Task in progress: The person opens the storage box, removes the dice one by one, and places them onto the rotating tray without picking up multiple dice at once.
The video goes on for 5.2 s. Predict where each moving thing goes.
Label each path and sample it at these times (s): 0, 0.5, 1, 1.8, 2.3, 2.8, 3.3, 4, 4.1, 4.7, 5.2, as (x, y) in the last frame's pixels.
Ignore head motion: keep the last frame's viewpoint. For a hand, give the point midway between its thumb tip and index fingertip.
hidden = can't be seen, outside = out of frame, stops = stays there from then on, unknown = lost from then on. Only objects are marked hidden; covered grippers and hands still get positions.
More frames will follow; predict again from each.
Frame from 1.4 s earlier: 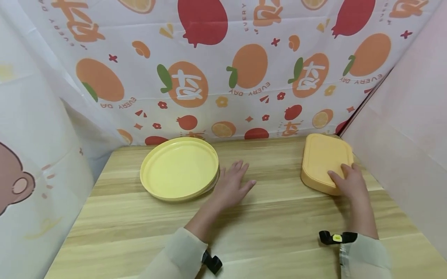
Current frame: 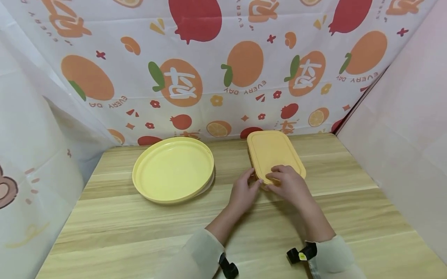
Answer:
orange plastic storage box: (273, 166) (273, 165) (275, 160) (275, 161) (273, 160) (268, 160) stops
orange plastic box lid: (276, 157) (276, 156) (298, 138) (314, 156) (311, 158) stops
left hand: (248, 174) (249, 174) (255, 184) (254, 184) (254, 184) (251, 183) (248, 182) (177, 175) (160, 178) (141, 192) (145, 190)
right hand: (256, 183) (256, 179) (304, 149) (328, 172) (326, 173) (286, 164) (281, 163) stops

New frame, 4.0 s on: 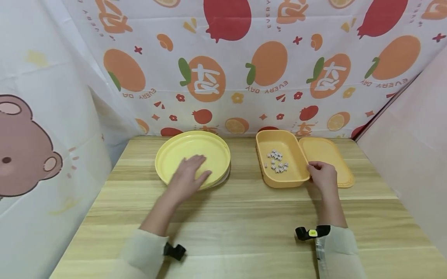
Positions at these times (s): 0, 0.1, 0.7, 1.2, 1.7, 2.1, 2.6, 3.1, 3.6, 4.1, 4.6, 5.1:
small white die: (265, 166) (265, 166) (265, 166) (265, 166) (265, 166) (265, 166) (266, 164) (267, 162) (268, 161) (244, 150) (198, 163) (191, 173)
left hand: (197, 166) (182, 167) (163, 179) (167, 177) (169, 174) (168, 173) (167, 172) (160, 171) (160, 171) (160, 171) (159, 171) (165, 177)
right hand: (297, 165) (298, 165) (297, 165) (297, 165) (298, 160) (265, 159) (253, 164) (254, 166) (256, 162) (231, 150) (183, 165) (177, 174)

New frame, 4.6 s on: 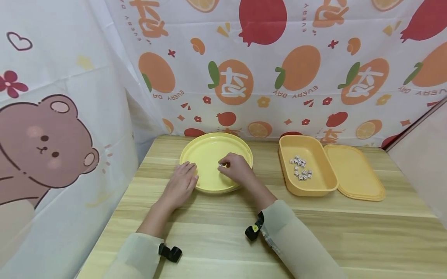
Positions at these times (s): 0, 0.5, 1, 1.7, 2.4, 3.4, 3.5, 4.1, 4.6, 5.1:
small white die: (221, 165) (214, 174) (214, 175) (214, 174) (215, 170) stops
small white die: hidden hidden hidden hidden hidden hidden hidden hidden (293, 158) (272, 149)
left hand: (184, 171) (190, 178) (191, 181) (185, 181) (183, 179) (183, 178) unknown
right hand: (207, 167) (200, 175) (200, 175) (201, 174) (206, 168) (285, 169) (284, 170) (284, 168) (284, 160) (261, 150)

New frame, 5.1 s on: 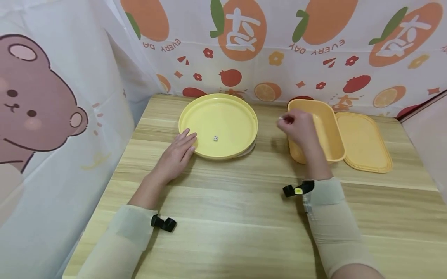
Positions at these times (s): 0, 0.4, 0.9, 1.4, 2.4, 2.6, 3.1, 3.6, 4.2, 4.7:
small white die: (281, 119) (228, 137) (223, 140) stops
small white die: hidden hidden hidden hidden hidden hidden hidden (304, 131) (262, 123) (231, 141)
right hand: (269, 120) (217, 137) (210, 144) (210, 145) (287, 120) (294, 134) (292, 143) (291, 133) (249, 121) (217, 140)

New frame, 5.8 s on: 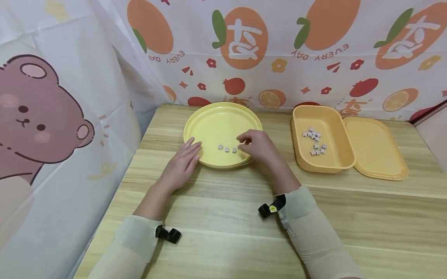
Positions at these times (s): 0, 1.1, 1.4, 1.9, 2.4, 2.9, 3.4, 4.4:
small white die: hidden hidden (313, 151) (311, 148) (298, 129) (249, 141) (241, 150) (241, 151)
right hand: (227, 142) (302, 150) (301, 151) (298, 149) (286, 129) (237, 140) (227, 150) (288, 139)

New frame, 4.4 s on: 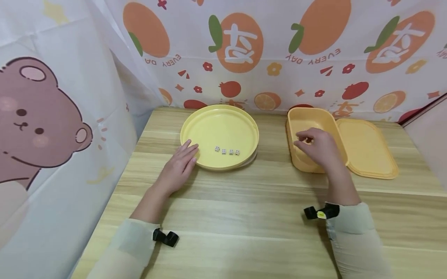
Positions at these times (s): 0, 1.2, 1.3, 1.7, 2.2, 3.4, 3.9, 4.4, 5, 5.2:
small white die: hidden (313, 152) (313, 152) (316, 142) (274, 134) (237, 146) stops
small white die: hidden hidden hidden hidden hidden hidden (320, 149) (317, 150) (300, 140) (272, 141)
right hand: (284, 140) (300, 155) (301, 155) (303, 144) (260, 135) (261, 139) (308, 150) (306, 153) (288, 141) (260, 142)

